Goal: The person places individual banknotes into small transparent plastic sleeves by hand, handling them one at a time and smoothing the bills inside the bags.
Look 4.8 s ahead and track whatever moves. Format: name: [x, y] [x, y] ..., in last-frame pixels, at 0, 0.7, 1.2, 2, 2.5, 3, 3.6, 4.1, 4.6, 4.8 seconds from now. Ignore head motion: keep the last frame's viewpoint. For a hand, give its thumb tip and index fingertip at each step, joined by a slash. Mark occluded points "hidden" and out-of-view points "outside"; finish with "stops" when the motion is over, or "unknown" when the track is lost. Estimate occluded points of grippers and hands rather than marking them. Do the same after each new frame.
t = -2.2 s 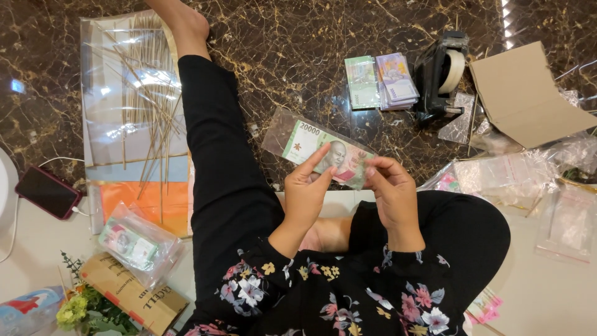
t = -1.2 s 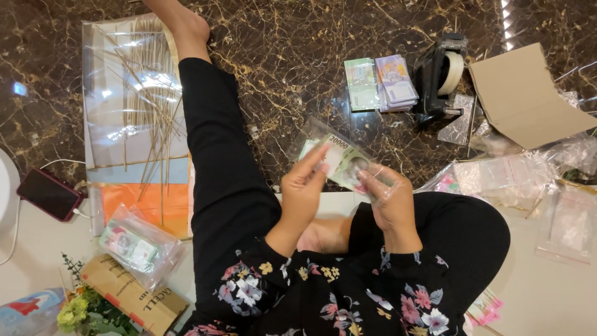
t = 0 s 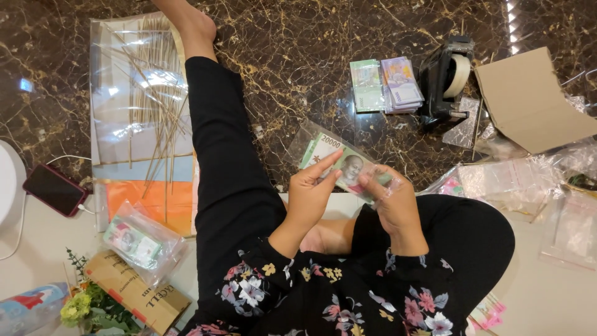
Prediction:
green 20000 banknote in clear plastic sleeve: [347, 165] [343, 163] [343, 164] [342, 164] [342, 164] [344, 165] [343, 165] [342, 164] [338, 162] [333, 158]
left hand: [339, 176]/[339, 152] [342, 173]/[343, 149] [345, 174]/[346, 151] [350, 177]/[352, 154] [351, 178]/[353, 157] [352, 181]/[356, 158] [354, 182]/[356, 160] [353, 181]/[354, 158] [352, 180]/[349, 150] [348, 177]/[338, 143]
right hand: [356, 177]/[365, 171] [360, 178]/[369, 174] [362, 177]/[369, 170] [359, 179]/[368, 174] [356, 178]/[366, 170] [358, 180]/[367, 175] [355, 181]/[366, 178] [359, 176]/[367, 174] [367, 170]/[371, 169] [381, 165]/[379, 167]

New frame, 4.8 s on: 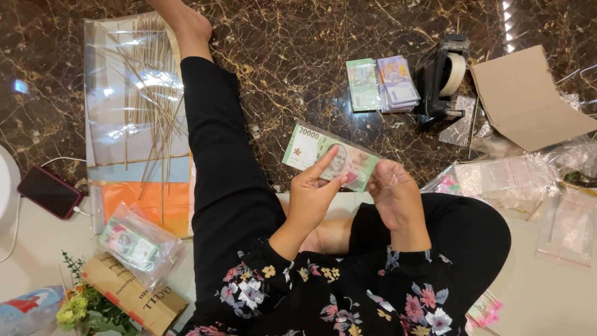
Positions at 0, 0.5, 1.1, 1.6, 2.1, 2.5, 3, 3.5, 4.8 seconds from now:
green 20000 banknote in clear plastic sleeve: [332, 158] [332, 156] [346, 154] [358, 157] [355, 155] [350, 149] [351, 155] [362, 154] [363, 143]
left hand: [347, 176]/[337, 142] [348, 177]/[331, 139] [343, 174]/[315, 136] [334, 170]/[331, 144] [335, 171]/[333, 144] [329, 168]/[323, 139] [324, 168]/[318, 141] [335, 166]/[333, 139] [342, 173]/[334, 139]
right hand: [380, 165]/[378, 166] [376, 171]/[375, 166] [391, 202]/[371, 167] [360, 178]/[365, 169] [357, 176]/[364, 164] [377, 164]/[383, 165] [396, 158]/[392, 163] [365, 165]/[369, 160] [348, 173]/[356, 168]

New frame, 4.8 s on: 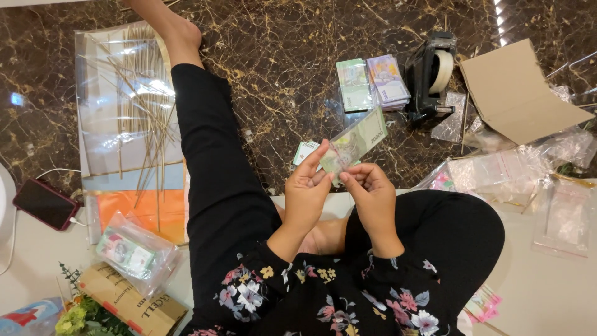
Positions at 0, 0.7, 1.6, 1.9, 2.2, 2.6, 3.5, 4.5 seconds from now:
green 20000 banknote in clear plastic sleeve: [354, 145] [366, 150] [363, 147] [371, 154] [369, 154] [367, 154] [369, 153] [370, 149]
left hand: [333, 175]/[324, 142] [341, 183]/[335, 147] [338, 184]/[333, 143] [350, 184]/[345, 140] [345, 189]/[342, 149] [345, 188]/[342, 148] stops
right hand: [340, 175]/[348, 169] [347, 166]/[355, 173] [474, 108]/[474, 107] [448, 107]/[447, 107] [444, 106]/[447, 108] [443, 108]/[448, 109] [441, 117]/[446, 121] [447, 118]/[452, 117]

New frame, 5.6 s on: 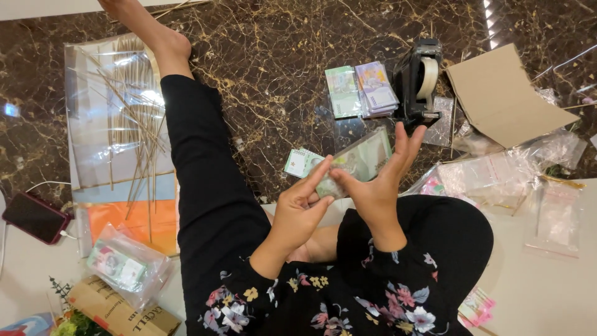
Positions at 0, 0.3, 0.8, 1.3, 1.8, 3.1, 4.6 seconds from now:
green 20000 banknote in clear plastic sleeve: [353, 162] [342, 157] [347, 156] [333, 154] [336, 156] [331, 156] [339, 179]
small piece of clear tape: [334, 172] [329, 181] [331, 174] [360, 153] [333, 155] [311, 167] [328, 178]
left hand: [333, 200]/[326, 159] [322, 191]/[310, 147] [327, 194]/[315, 152] [320, 187]/[309, 145] [323, 188]/[311, 146] [311, 169]/[312, 162] [324, 186]/[326, 177]
right hand: [327, 170]/[400, 123] [323, 182]/[385, 121] [326, 175]/[388, 126] [367, 157]/[365, 149] [346, 161]/[331, 151] [318, 173]/[311, 164] [334, 177]/[331, 177]

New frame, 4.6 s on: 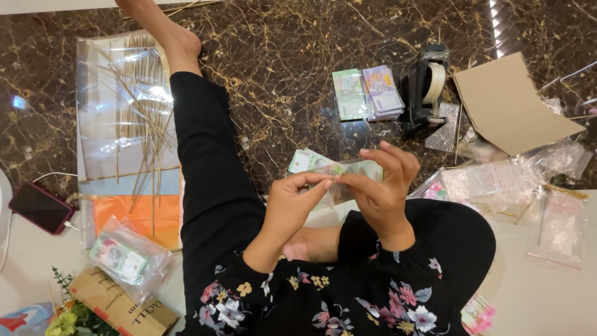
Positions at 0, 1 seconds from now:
green 20000 banknote in clear plastic sleeve: [345, 179] [347, 154]
left hand: [330, 185]/[333, 177] [332, 183]/[312, 143]
right hand: [341, 176]/[338, 177] [354, 175]/[361, 146]

